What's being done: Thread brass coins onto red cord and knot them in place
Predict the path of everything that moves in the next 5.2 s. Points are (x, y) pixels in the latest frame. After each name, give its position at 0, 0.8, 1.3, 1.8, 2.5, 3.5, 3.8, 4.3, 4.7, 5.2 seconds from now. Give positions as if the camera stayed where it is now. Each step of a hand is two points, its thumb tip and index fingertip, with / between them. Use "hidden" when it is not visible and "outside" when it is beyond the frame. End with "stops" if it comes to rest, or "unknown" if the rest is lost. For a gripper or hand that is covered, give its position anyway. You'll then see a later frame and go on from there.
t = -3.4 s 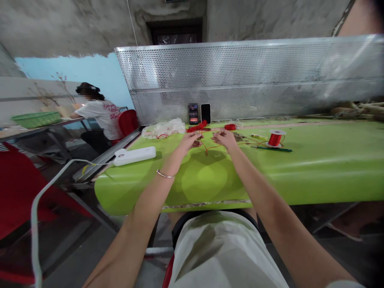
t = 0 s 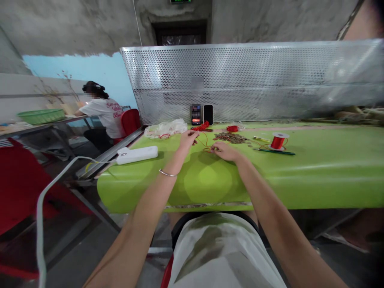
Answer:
length of thin red cord: (206, 146) (209, 144) (210, 144) (211, 145) (212, 146) (214, 139) (223, 120) (227, 117) (224, 123) (215, 143)
left hand: (198, 132)/(199, 135) (204, 136)/(202, 138) (204, 136)/(203, 138) (208, 139)/(206, 140) (210, 142)/(209, 142) (209, 141)/(208, 142) (207, 141)/(208, 141) (208, 145)/(208, 145) (212, 145)/(210, 146) (207, 136)/(208, 139)
right hand: (212, 151)/(210, 154) (214, 138)/(216, 135) (213, 139)/(217, 138) (210, 142)/(216, 140) (210, 142)/(212, 138) (234, 113)/(233, 118) (274, 50)/(276, 55) unknown

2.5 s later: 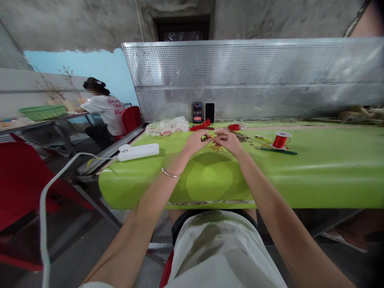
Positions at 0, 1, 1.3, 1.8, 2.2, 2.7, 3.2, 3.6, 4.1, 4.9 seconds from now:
length of thin red cord: (214, 144) (216, 137) (225, 117) (229, 115) (226, 121) (217, 140) (211, 135) (207, 138) (212, 136) (210, 141)
left hand: (211, 139)/(210, 140) (211, 138)/(210, 140) (208, 138)/(209, 139) (209, 143)/(210, 143) (213, 143)/(211, 144) (208, 134)/(209, 136) (207, 133)/(207, 136) (204, 130)/(204, 132) (211, 136)/(212, 138) (213, 136)/(212, 143)
right hand: (212, 140)/(213, 135) (236, 111)/(235, 116) (280, 45)/(282, 50) unknown

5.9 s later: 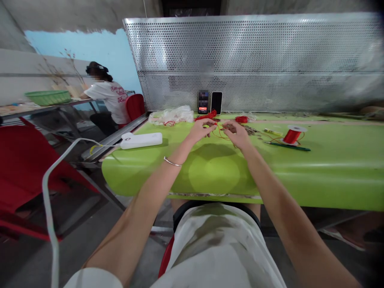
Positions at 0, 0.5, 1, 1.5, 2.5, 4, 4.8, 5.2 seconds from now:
length of thin red cord: (220, 130) (225, 140) (224, 141) (227, 139) (225, 135) (218, 137) (215, 139) (215, 137)
left hand: (216, 126)/(216, 126) (220, 131)/(221, 129) (217, 130)/(217, 128) (217, 132)/(218, 129) (223, 131)/(223, 132) (203, 115)/(205, 117) stops
right hand: (225, 131)/(222, 127) (219, 130)/(218, 132) (221, 128)/(222, 130) (221, 127)/(225, 127) (220, 126)/(221, 126) (240, 114)/(232, 123) (223, 139)/(225, 141) (228, 146)/(226, 148)

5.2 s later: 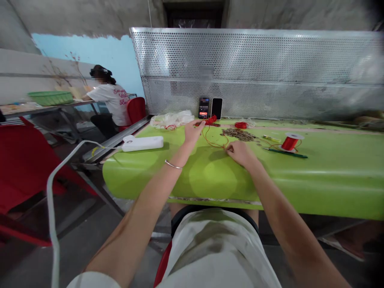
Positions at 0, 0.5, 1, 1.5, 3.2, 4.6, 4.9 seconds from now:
length of thin red cord: (215, 142) (217, 144) (214, 143) (214, 143) (232, 121) (214, 138) (216, 141)
left hand: (205, 122)/(205, 123) (206, 122)/(206, 125) (208, 123)/(208, 124) (215, 128)/(216, 129) (222, 142)/(220, 143) (213, 126)/(214, 129) (215, 127)/(215, 132)
right hand: (228, 151)/(226, 153) (219, 135)/(221, 135) (218, 127)/(220, 126) (212, 132)/(214, 127) outside (216, 138)/(216, 140) (218, 129)/(214, 124)

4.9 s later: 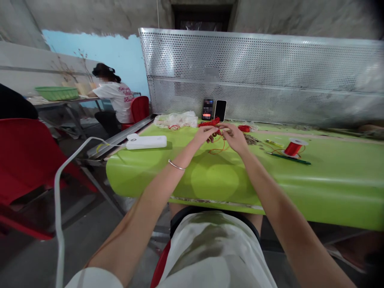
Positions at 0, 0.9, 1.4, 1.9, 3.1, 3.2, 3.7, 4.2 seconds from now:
left hand: (219, 129)/(219, 134) (220, 132)/(221, 132) (221, 134)/(223, 132) (222, 135)/(224, 135) (222, 135)/(223, 136) (222, 136)/(222, 137) (220, 132)/(222, 135) (222, 134)/(222, 138)
right hand: (222, 131)/(218, 126) (222, 133)/(223, 135) (223, 131)/(221, 133) (223, 133)/(223, 136) (221, 133)/(221, 135) stops

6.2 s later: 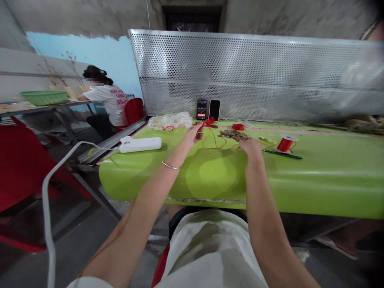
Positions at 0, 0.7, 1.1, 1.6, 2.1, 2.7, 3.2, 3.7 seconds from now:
length of thin red cord: (215, 144) (212, 138) (213, 144) (209, 145) (206, 140) (212, 143) (214, 143) (215, 143)
left hand: (203, 123)/(204, 127) (203, 123)/(203, 126) (201, 122)/(200, 125) (195, 118)/(196, 119) (198, 120)/(198, 120) (206, 123)/(207, 124) (211, 126)/(212, 125) (215, 130)/(216, 129)
right hand: (238, 141)/(239, 145) (214, 148)/(212, 149) (226, 123)/(225, 130) (218, 145)/(218, 145) (202, 153)/(203, 154) (211, 134)/(215, 131) (214, 131)/(217, 130) (216, 131)/(217, 127)

